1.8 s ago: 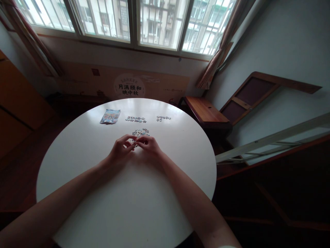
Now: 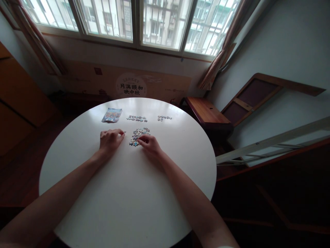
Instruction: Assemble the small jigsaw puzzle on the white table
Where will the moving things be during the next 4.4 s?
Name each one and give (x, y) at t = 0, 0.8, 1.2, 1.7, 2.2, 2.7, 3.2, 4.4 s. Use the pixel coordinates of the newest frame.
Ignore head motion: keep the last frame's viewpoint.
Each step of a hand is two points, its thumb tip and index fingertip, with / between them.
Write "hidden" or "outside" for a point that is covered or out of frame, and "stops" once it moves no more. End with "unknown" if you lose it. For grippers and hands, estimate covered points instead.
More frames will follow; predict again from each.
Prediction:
small jigsaw piece: (125, 132) (126, 134) (127, 135) (128, 137) (128, 137) (129, 137) hidden (127, 122)
left hand: (124, 135)/(123, 135) (126, 136)/(124, 136) (127, 136)/(125, 137) (128, 137)/(126, 138) (129, 137)/(128, 137) (130, 139)/(130, 140) (131, 137)/(130, 134) (131, 129)/(129, 122)

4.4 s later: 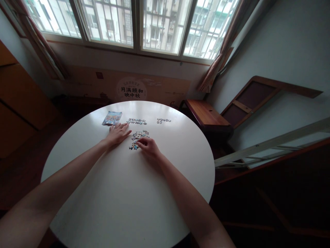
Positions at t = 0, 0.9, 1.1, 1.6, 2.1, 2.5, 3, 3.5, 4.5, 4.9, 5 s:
left hand: (131, 131)/(129, 125) (135, 142)/(136, 139) (136, 144)/(138, 140) (135, 145)/(137, 140) (136, 145)/(137, 141) (135, 143)/(136, 141) stops
right hand: (137, 143)/(136, 144) (147, 140)/(145, 138) (144, 141)/(142, 140) (143, 143)/(141, 140) (143, 143)/(143, 140) (139, 144)/(140, 142) (139, 145)/(139, 144) (140, 143)/(140, 143) stops

